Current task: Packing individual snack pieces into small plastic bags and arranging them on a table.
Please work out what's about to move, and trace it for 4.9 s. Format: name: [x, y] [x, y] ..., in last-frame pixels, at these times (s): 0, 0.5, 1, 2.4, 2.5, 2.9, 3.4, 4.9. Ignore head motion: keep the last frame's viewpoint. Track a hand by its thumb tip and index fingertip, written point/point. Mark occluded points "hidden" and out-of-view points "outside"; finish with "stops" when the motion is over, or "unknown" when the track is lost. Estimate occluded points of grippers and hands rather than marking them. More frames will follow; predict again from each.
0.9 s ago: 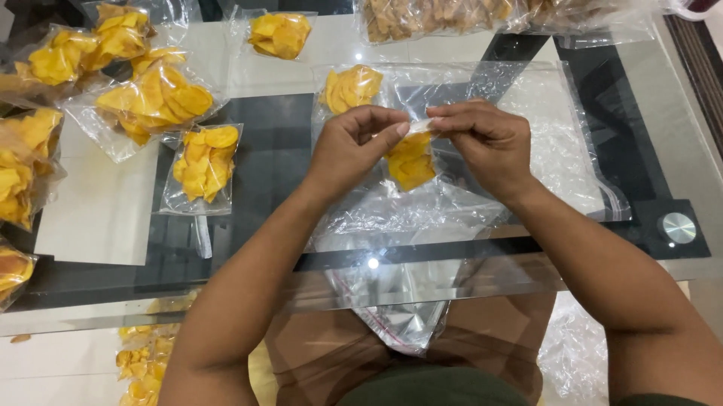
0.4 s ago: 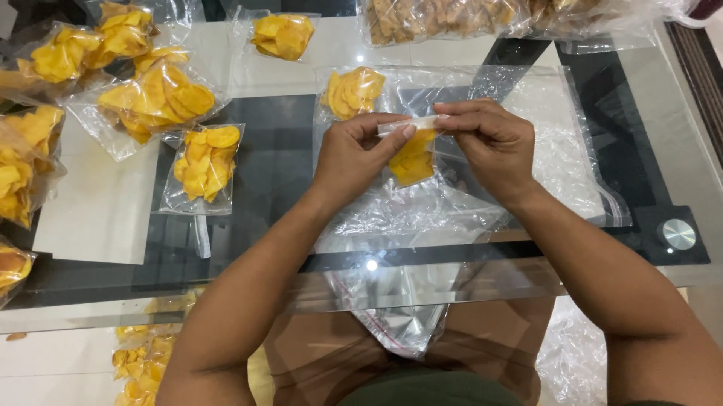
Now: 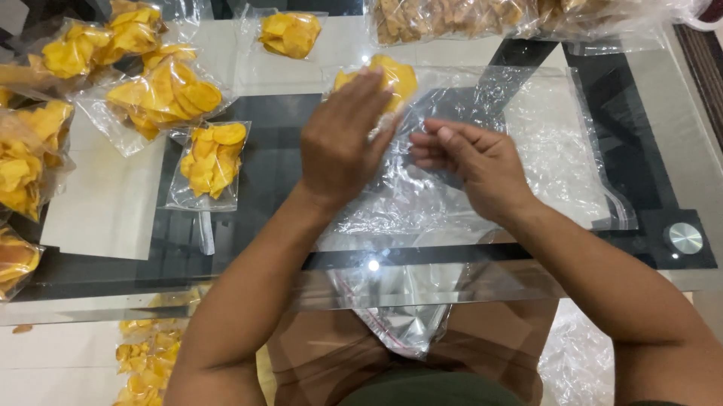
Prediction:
small clear packet of yellow chips: [390, 86] [419, 94] [486, 44] [524, 162] [502, 169] [435, 163] [392, 166] hidden
large clear plastic bag: [469, 156] [469, 156] [469, 156] [472, 162] [472, 163] [462, 170] [461, 182] [454, 140]
left hand: [398, 114]/[391, 91] [429, 160]/[450, 116] [439, 164]/[448, 114] [374, 119]/[369, 81] [374, 119]/[370, 80] [378, 120]/[373, 78] [379, 122]/[380, 87] [374, 116]/[375, 83]
right hand: [445, 133]/[426, 124] [452, 121]/[441, 120] [514, 75]/[513, 68] [569, 172]/[567, 169] [549, 175]/[542, 175] [476, 179]/[469, 172] [451, 186]/[420, 180] [546, 126]/[527, 119]

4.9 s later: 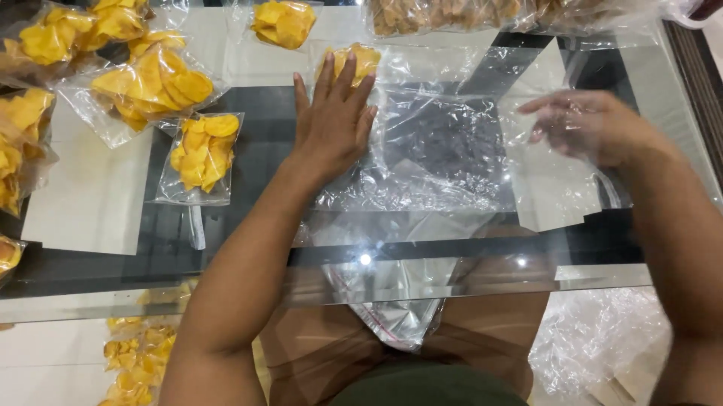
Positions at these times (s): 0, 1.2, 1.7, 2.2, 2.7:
small clear packet of yellow chips: [282, 23] outside [478, 120] [434, 160] [434, 178]
large clear plastic bag: [452, 133] [437, 133] stops
left hand: [372, 108]/[373, 74] [294, 36]/outside [430, 116]/[481, 85] [417, 119]/[409, 99] [417, 125]/[423, 132]
right hand: [544, 120]/[524, 113] [652, 52]/[634, 65] [483, 90]/[461, 70] [435, 148]/[430, 129] [449, 125]/[442, 111]

